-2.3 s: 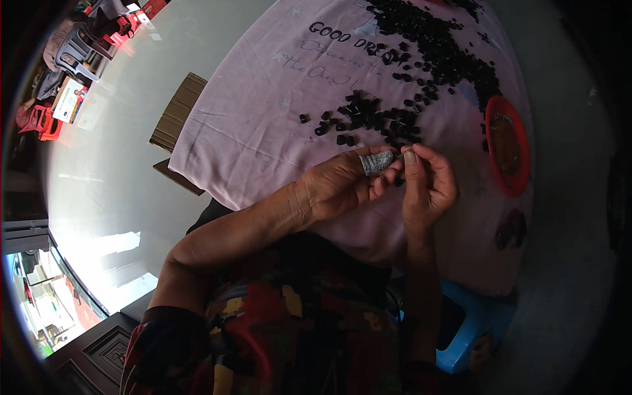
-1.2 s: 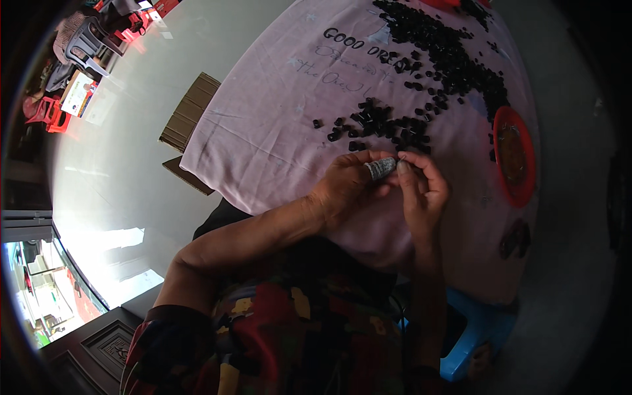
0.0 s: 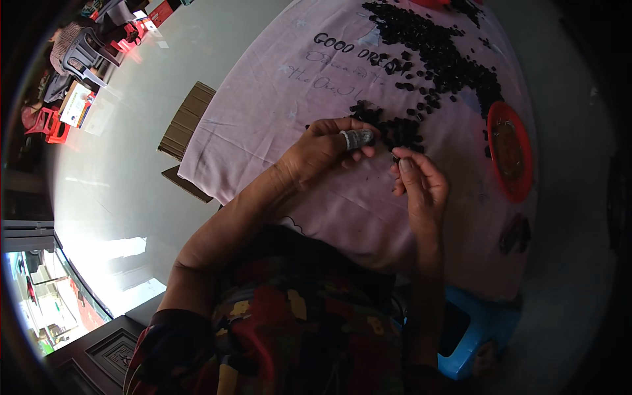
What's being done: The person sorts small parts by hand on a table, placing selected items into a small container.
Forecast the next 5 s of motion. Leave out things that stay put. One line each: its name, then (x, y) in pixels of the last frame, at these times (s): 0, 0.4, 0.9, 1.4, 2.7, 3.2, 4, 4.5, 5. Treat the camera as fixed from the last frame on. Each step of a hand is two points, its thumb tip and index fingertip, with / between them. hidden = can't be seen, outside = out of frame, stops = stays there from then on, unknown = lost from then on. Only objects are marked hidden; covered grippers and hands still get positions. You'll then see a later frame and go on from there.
small black plastic part: (397, 160) (391, 162) (389, 162) (392, 163) (383, 167) hidden hidden hidden hidden
small black plastic part: (373, 139) (376, 148) (384, 159) (376, 149) (379, 166) hidden hidden hidden hidden
left hand: (366, 138)/(374, 135) (367, 144)/(376, 139) (370, 162)/(384, 150) (364, 146)/(372, 142) (366, 159)/(380, 163) (375, 167)/(381, 173) (380, 177)/(386, 180) (379, 180)/(385, 186) (357, 193)/(380, 182)
right hand: (404, 160)/(396, 150) (396, 168)/(393, 150) (394, 167)/(393, 153) (397, 170)/(400, 156) (388, 176)/(391, 167) (384, 173)/(386, 160) (379, 182)/(375, 167) (376, 185)/(366, 152) (373, 188)/(363, 151)

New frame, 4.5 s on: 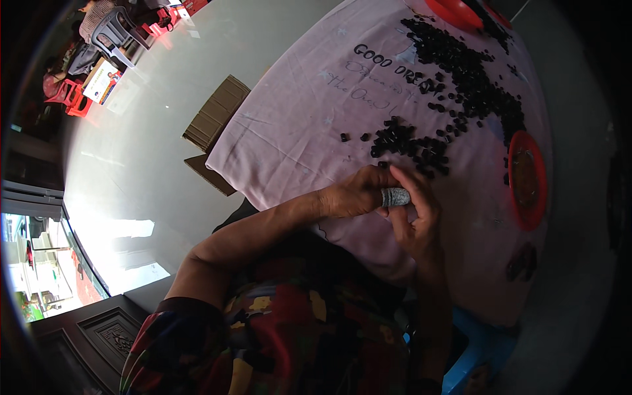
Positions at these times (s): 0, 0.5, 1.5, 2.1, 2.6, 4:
small black plastic part: (365, 137) (365, 137) (365, 137) (380, 153) (393, 168) (397, 188)
left hand: (406, 196)/(410, 202) (383, 206)/(405, 197) (214, 127)/(217, 114) (349, 137)/(361, 129) (380, 170)/(393, 164) (388, 191)/(394, 184)
right hand: (402, 200)/(398, 167) (399, 202)/(395, 166) (468, 189)/(470, 184) (453, 184)/(451, 175) (423, 188)/(422, 177) (406, 195)/(408, 187)

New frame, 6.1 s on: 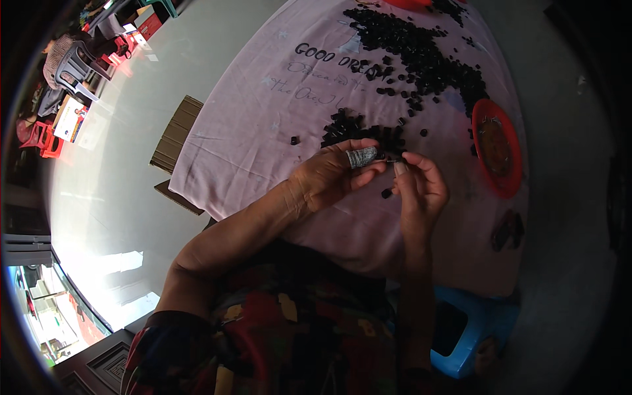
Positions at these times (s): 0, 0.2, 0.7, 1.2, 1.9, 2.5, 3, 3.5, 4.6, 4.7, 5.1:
small black plastic part: (397, 159) (395, 158) (388, 165) (376, 176) (372, 173) hidden hidden hidden hidden hidden hidden
small black plastic part: (380, 154) (381, 155) (383, 161) (370, 172) (368, 174) hidden hidden hidden hidden hidden hidden
left hand: (365, 153)/(374, 143) (365, 155)/(373, 144) (366, 158)/(376, 149) (355, 166)/(368, 163) (355, 177)/(373, 173) (362, 191)/(370, 189) (364, 194)/(375, 188) (365, 192)/(378, 188) (187, 128)/(190, 118) (181, 135)/(182, 126) (176, 124)/(174, 113)
right hand: (400, 166)/(406, 154) (397, 166)/(404, 154) (389, 177)/(395, 163) (376, 185)/(381, 174) (372, 183)/(378, 162) (363, 193)/(364, 174) (356, 193)/(354, 170) (355, 192)/(352, 164) (450, 169)/(448, 160) (450, 171)/(450, 164) (453, 179)/(457, 170)

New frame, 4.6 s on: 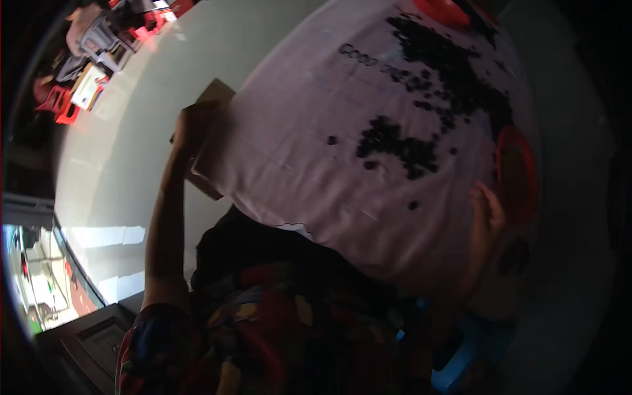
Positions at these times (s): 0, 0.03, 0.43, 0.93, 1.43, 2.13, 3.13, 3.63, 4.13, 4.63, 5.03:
left hand: (230, 107)/(234, 97) (221, 113)/(223, 104) (219, 101)/(219, 89) (372, 149)/(386, 141) (366, 144)/(377, 134) (372, 159)/(388, 150) (376, 131)/(384, 121) (387, 147)/(395, 142) (398, 152)/(406, 143) (386, 142)/(392, 133) (395, 151)/(400, 141)
right hand: (480, 197)/(479, 189) (480, 199)/(480, 192) (479, 207)/(484, 199) (478, 203)/(480, 195) (468, 199)/(471, 194) (447, 179)/(448, 175) (432, 176)/(434, 172) stops

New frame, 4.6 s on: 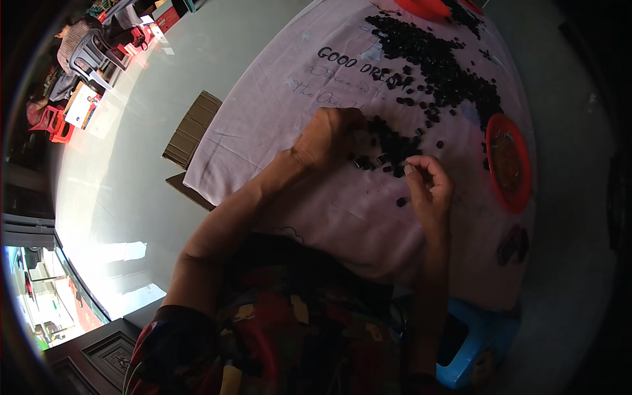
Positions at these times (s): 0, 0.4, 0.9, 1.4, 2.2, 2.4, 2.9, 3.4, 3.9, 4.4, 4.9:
small black plastic part: hidden hidden (381, 161) (388, 168) (384, 175) (381, 174) (397, 169) (406, 167) (407, 167) (388, 177) (383, 180)
small black plastic part: hidden hidden hidden hidden hidden hidden hidden (382, 155) (389, 166) (382, 176) (379, 179)
left hand: (359, 138)/(364, 128) (370, 146)/(373, 135) (372, 161)/(383, 155) (373, 175)/(385, 163) (371, 181)/(381, 170) (373, 180)/(378, 169) (359, 129)/(366, 117) (365, 159)/(382, 148) (380, 173)/(392, 160) (374, 183)/(384, 162) (372, 181)/(385, 155)
right hand: (409, 168)/(409, 164) (408, 169)/(408, 162) (395, 175)/(395, 163) (395, 178)/(398, 167) (388, 183)/(392, 174) (387, 184)/(386, 166) (404, 177)/(400, 163) (409, 173)/(412, 160) (411, 177)/(414, 163) (397, 184)/(396, 171) (394, 188)/(392, 175)

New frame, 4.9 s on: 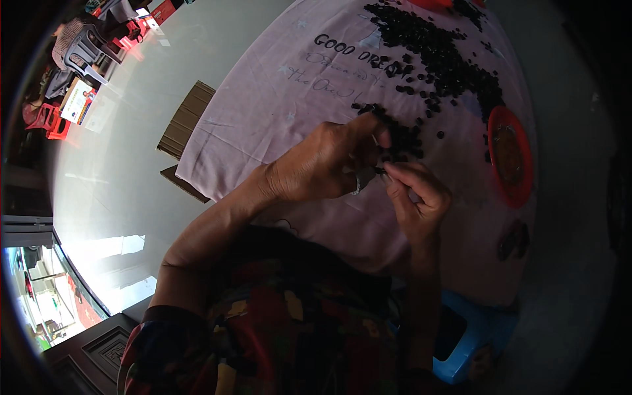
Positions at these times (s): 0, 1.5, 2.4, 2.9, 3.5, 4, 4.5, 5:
left hand: (368, 171)/(382, 144) (369, 168)/(374, 154) (361, 181)/(380, 182) (359, 184)/(374, 181) (363, 192)/(374, 184) (363, 193)/(375, 191) (349, 201)/(365, 188) (329, 207)/(361, 176)
right hand: (391, 178)/(389, 165) (383, 180)/(387, 164) (375, 187)/(378, 176) (376, 183)/(373, 170) (373, 191)/(368, 173) (367, 196)/(366, 174) (349, 197)/(345, 168) (348, 197)/(345, 165)

